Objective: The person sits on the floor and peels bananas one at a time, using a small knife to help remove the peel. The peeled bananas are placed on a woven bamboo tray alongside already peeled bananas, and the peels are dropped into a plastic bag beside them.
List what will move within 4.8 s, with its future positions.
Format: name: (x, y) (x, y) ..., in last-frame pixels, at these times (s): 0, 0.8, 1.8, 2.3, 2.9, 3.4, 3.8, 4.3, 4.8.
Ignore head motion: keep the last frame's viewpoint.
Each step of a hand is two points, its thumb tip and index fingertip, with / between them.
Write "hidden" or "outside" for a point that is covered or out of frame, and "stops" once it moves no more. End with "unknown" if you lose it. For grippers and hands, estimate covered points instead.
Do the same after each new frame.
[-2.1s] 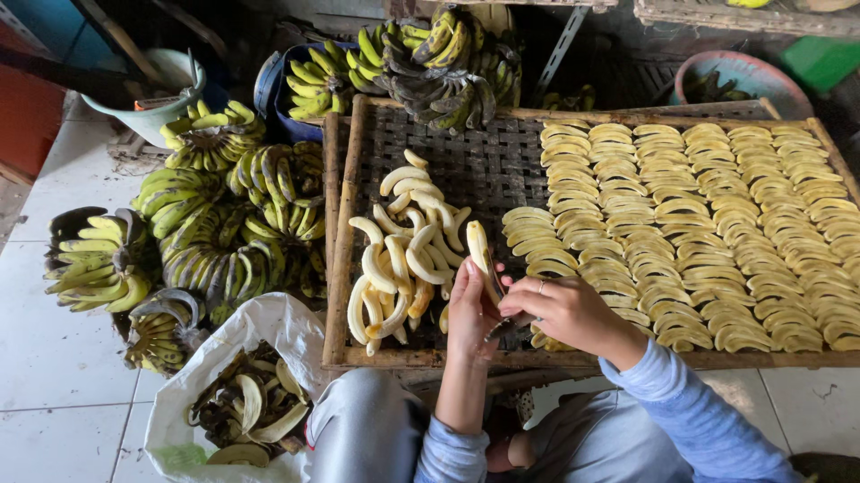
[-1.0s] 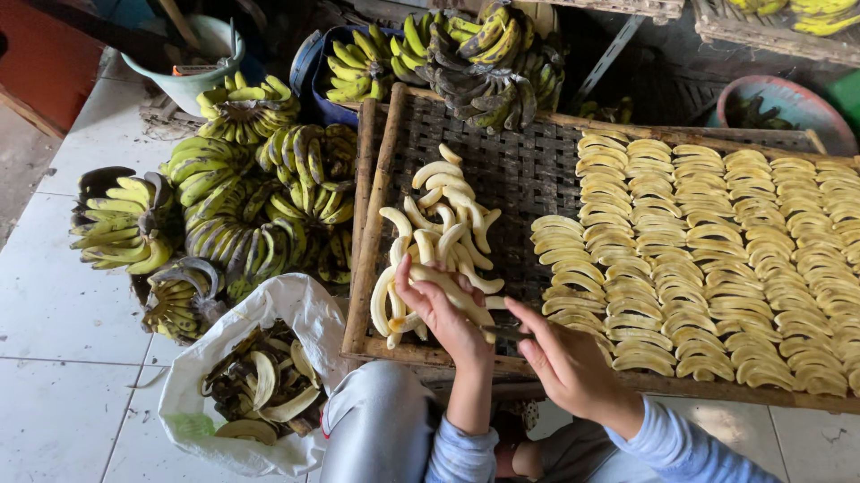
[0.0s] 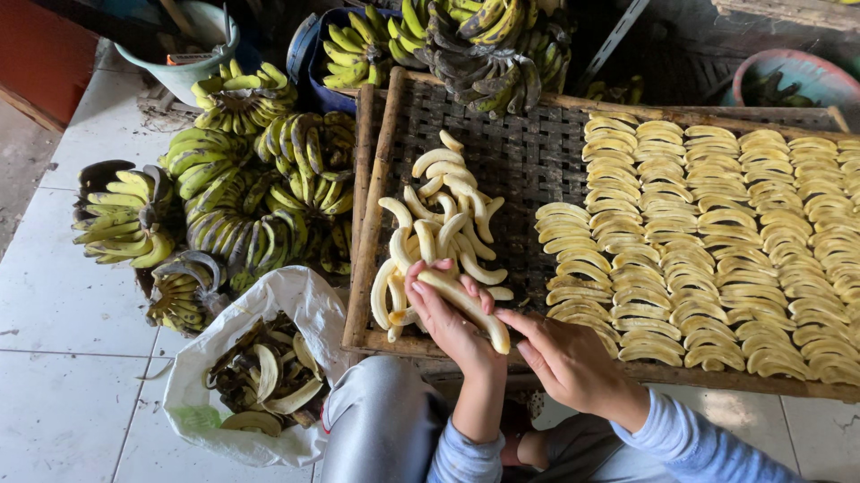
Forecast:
small knife with teal handle: hidden hidden (541, 239) (552, 177) (527, 201) (481, 262) (558, 171) (553, 176) (498, 203)
peeled banana, later a half slice: (469, 305) (507, 309) (489, 303) (492, 314) (482, 305) (483, 285) (549, 182) (552, 191) (559, 187)
lengthwise banana slice: hidden hidden (513, 241) (550, 191) (557, 195) stops
left hand: (418, 284)/(425, 265) (469, 271)/(482, 257) (474, 275)/(487, 258) (475, 281)/(484, 271) (433, 289)/(440, 268) (443, 274)/(434, 248) (456, 280)/(441, 257) (459, 287)/(423, 261) (467, 276)/(452, 262)
right hand: (520, 344)/(504, 308) (522, 313)/(509, 275) (525, 251)/(518, 238) (525, 182)/(529, 183) (505, 218)/(505, 223) (478, 302)/(466, 284) (538, 177)/(537, 178) (530, 184)/(531, 181) (468, 213)/(488, 209)

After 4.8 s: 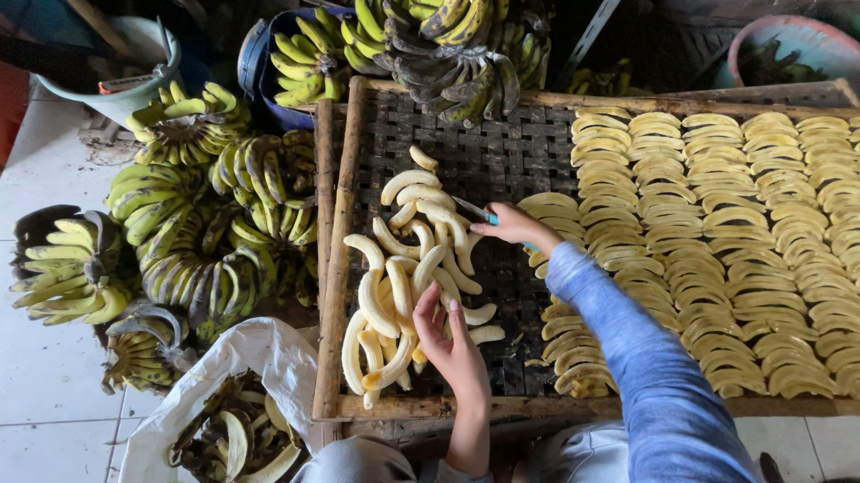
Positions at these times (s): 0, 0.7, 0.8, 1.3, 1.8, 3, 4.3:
small knife with teal handle: (482, 213) (523, 246) (519, 264) hidden hidden (570, 293) (554, 172)
curved peeled banana, later a half slice: (466, 251) (498, 270) (483, 283) (446, 371) (467, 391) (509, 361) (484, 346)
left hand: (454, 302)/(436, 286) (468, 287)/(441, 267) (470, 285)/(440, 260) (396, 330)/(414, 315) (413, 336)/(431, 322) (490, 291)/(519, 266) (452, 303)/(473, 294)
right hand: (451, 227)/(473, 220) (510, 276)/(521, 262) (499, 296)/(513, 287) (532, 410)/(515, 364) (529, 399)/(510, 360) (551, 307)/(551, 256) (538, 178)/(540, 171)

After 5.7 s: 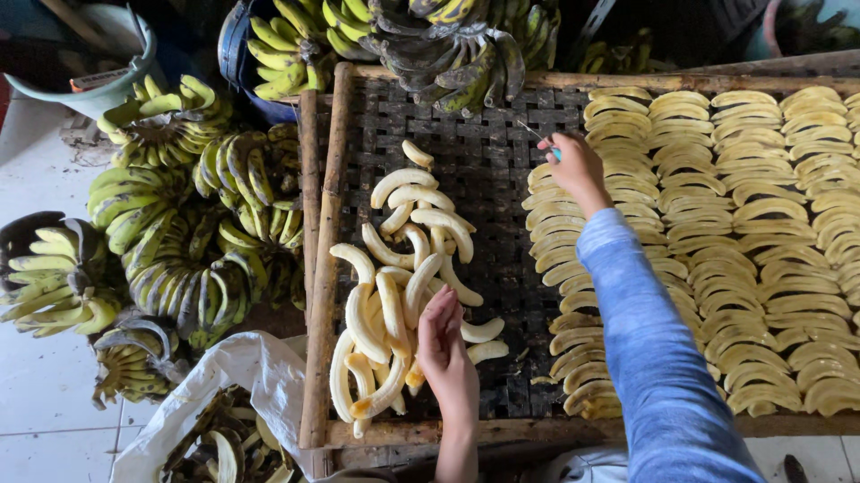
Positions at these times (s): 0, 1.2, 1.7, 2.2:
small knife with teal handle: (546, 145) (517, 305) (484, 371) (476, 381)
whole peeled banana: (449, 225) (461, 324) (407, 337) (409, 345)
left hand: (459, 319)/(450, 294) (412, 306)/(393, 273) (349, 350)/(358, 315) (344, 356)/(357, 324)
right hand: (543, 148)/(538, 138) (491, 327)/(471, 305) (497, 384)/(468, 345) (494, 390)/(463, 348)

